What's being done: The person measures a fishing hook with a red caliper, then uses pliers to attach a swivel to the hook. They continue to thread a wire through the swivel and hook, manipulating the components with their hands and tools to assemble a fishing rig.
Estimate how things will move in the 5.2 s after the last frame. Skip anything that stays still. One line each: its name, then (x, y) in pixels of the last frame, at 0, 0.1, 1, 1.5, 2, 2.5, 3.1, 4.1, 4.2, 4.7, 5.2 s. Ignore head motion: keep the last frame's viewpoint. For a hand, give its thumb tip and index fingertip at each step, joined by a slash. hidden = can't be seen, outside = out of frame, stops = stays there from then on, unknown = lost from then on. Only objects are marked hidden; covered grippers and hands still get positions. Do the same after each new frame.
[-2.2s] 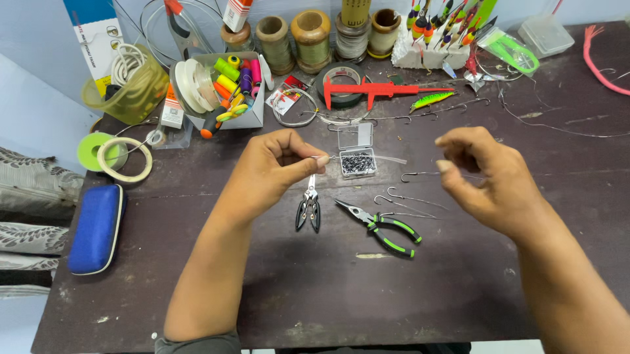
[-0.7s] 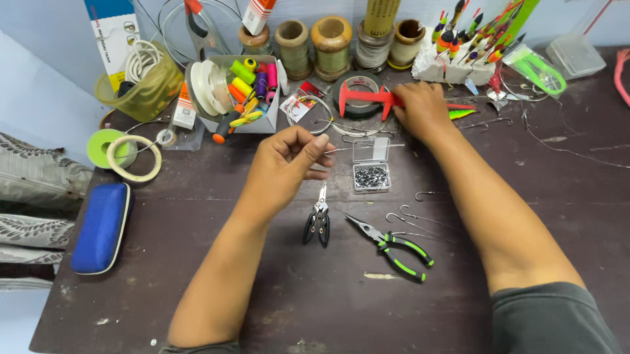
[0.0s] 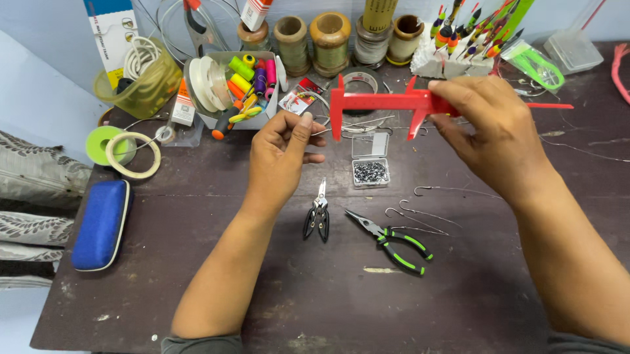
red plastic caliper: (418, 102) (422, 109) (432, 118) (455, 90) (420, 124) (419, 126) (448, 100) (501, 136) (500, 139) (479, 133) (464, 133)
silver hook with short wire leader: (345, 126) (348, 129) (358, 135) (338, 134) (361, 137) (361, 136) (327, 119) (424, 205) (421, 215) stops
silver hook with short wire leader: hidden hidden hidden (295, 160) (295, 160) (295, 160) (295, 160) (295, 160) (295, 160) (295, 160) (307, 166)
left hand: (309, 119)/(312, 133) (312, 121)/(317, 136) (316, 126)/(321, 139) (290, 124)/(299, 132) (319, 128)/(323, 138) (320, 128)/(322, 140) (286, 112)/(295, 118) (417, 200)/(408, 208) (418, 211)/(409, 216) (303, 171)/(283, 163) (303, 172)/(299, 173)
right hand: (434, 112)/(434, 88) (433, 121)/(433, 94) (445, 129)/(445, 101) (474, 106)/(472, 76) (435, 130)/(430, 111) (430, 134)/(428, 112) (460, 116)/(466, 86) (511, 158)/(510, 133) (511, 161)/(510, 136) (492, 156)/(490, 131) (476, 153)/(474, 130)

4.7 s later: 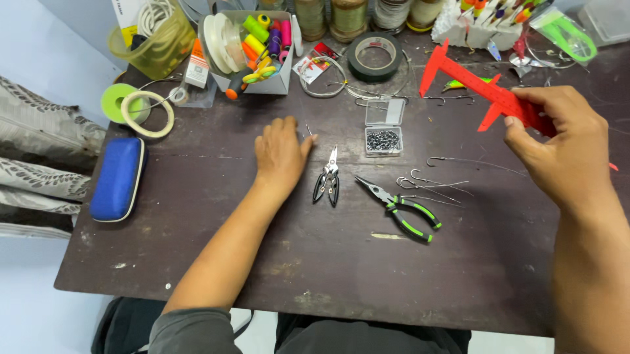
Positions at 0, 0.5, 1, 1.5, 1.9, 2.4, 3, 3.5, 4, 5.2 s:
red plastic caliper: (500, 98) (485, 97) (465, 132) (474, 118) (515, 70) (470, 90) (472, 94) stops
silver hook with short wire leader: (307, 126) (319, 130) (394, 132) (406, 112) (398, 87) (398, 97) (400, 96) (402, 92) stops
left hand: (314, 138)/(294, 128) (315, 138)/(310, 139) (384, 137)/(388, 130) (392, 115)/(391, 104) (364, 91)/(366, 92) (370, 99)/(367, 105) (366, 96)/(366, 99) (361, 90)/(358, 99) stops
right hand: (512, 122)/(513, 94) (496, 117)/(495, 93) (454, 137)/(445, 124) (468, 124)/(464, 122) (518, 109)/(523, 63) (493, 109)/(481, 76) (493, 113)/(480, 81) stops

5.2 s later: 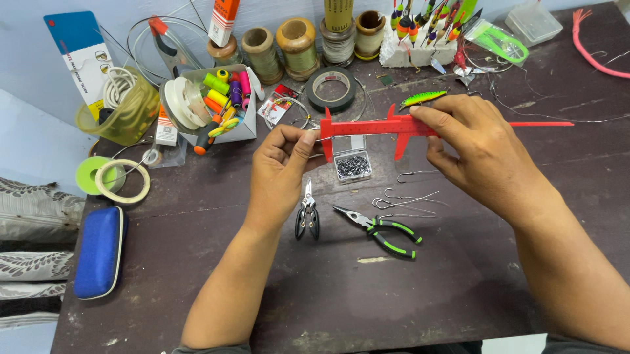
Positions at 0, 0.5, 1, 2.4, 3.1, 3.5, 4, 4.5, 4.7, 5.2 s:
red plastic caliper: (408, 126) (409, 126) (409, 126) (314, 142) (273, 169) stops
green and black needle-nose pliers: (373, 225) (373, 225) (373, 225) (373, 225) (372, 224) (388, 245) stops
silver hook with short wire leader: (345, 136) (346, 136) (346, 137) (300, 153) (327, 191) (308, 187) (312, 190) (328, 193) (338, 195) (348, 199)
dark hook with long wire leader: (426, 172) (426, 172) (426, 172) (426, 172) (426, 172) (426, 172) (426, 172) (423, 175) (430, 176) (451, 172)
left hand: (310, 135)/(309, 145) (310, 136)/(310, 145) (310, 135)/(311, 146) (269, 152)/(273, 149) (310, 186)/(315, 188) (292, 183)/(297, 184) (294, 188)/(299, 191) (308, 192)/(311, 192) (319, 194)/(321, 195) (328, 196)/(330, 195)
right hand: (435, 137)/(415, 112) (436, 136)/(415, 111) (436, 136)/(415, 112) (283, 164)/(284, 163) (383, 253)/(386, 222) (404, 274)/(401, 241) (474, 191)/(472, 174) (425, 187)/(427, 180) (415, 176)/(416, 172) (442, 168)/(444, 166)

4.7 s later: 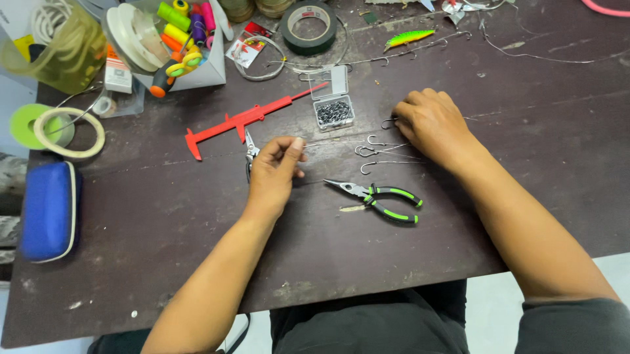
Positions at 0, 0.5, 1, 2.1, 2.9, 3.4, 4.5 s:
silver hook with short wire leader: (320, 144) (330, 146) (324, 144) (322, 145) (329, 152) (329, 143) (338, 145)
silver hook with short wire leader: (387, 153) (387, 153) (387, 153) (369, 153) (351, 163) (348, 165) (354, 159)
dark hook with long wire leader: (418, 118) (440, 109) (446, 123) (460, 133) stops
left hand: (298, 142)/(301, 143) (309, 143)/(311, 142) (308, 148)/(305, 147) (306, 146)/(307, 146) (325, 162)/(324, 158) (311, 155)/(309, 152) (315, 158)/(312, 156)
right hand: (400, 125)/(401, 120) (429, 114)/(431, 111) (433, 125)/(429, 115) (370, 152)/(364, 143) (337, 156)/(342, 163) (388, 95)/(370, 110) (336, 155)/(327, 147)

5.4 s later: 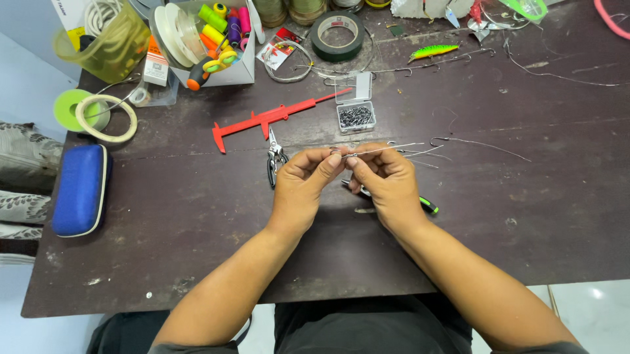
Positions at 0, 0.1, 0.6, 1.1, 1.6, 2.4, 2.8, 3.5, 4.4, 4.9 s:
silver hook with short wire leader: (358, 147) (359, 147) (368, 132) (369, 105) (367, 120) (368, 126) (359, 121) (365, 133) (366, 139) (366, 141)
silver hook with short wire leader: (381, 149) (382, 149) (388, 142) (405, 147) (385, 121) (389, 125) (414, 119) (452, 128) (437, 143) (439, 147)
left hand: (338, 156)/(340, 153) (338, 157)/(340, 154) (336, 137)/(338, 136) (337, 112)/(338, 110) (342, 123)/(342, 122) (344, 126)/(343, 125) (329, 122)/(330, 123) (331, 130)/(328, 133) (335, 135)/(334, 138) (335, 135)/(334, 139)
right hand: (351, 159)/(351, 150) (350, 159)/(351, 150) (358, 157)/(359, 150) (380, 151)/(380, 140) (359, 141)/(360, 138) (359, 137)/(361, 135) (378, 138)/(382, 135) (410, 140)/(415, 136) (398, 148)/(390, 142) (398, 149)/(388, 144)

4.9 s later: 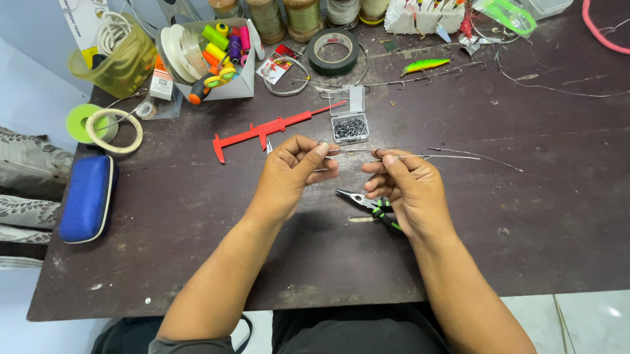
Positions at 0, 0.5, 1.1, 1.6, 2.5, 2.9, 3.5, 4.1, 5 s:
silver hook with short wire leader: (354, 151) (359, 151) (360, 166) (346, 168) (339, 167) (337, 165) (339, 165) (341, 166) (349, 164)
silver hook with short wire leader: (425, 156) (426, 145) (425, 150) (412, 149) (407, 154) (401, 157) (400, 157) (402, 154) (382, 156)
left hand: (325, 145)/(324, 149) (332, 149)/(331, 152) (364, 173)/(368, 161) (357, 169)/(358, 160) (357, 169)/(358, 161) (353, 164)/(351, 160) (356, 166)/(355, 162) (353, 165)/(356, 162) (329, 174)/(341, 147)
right hand: (386, 159)/(377, 154) (387, 155)/(381, 152) (385, 157)/(382, 159) (376, 163)/(374, 165) (368, 164)/(366, 166) (363, 165)/(359, 165) (367, 165)/(361, 160) (370, 163)/(363, 161) (365, 158)/(360, 157)

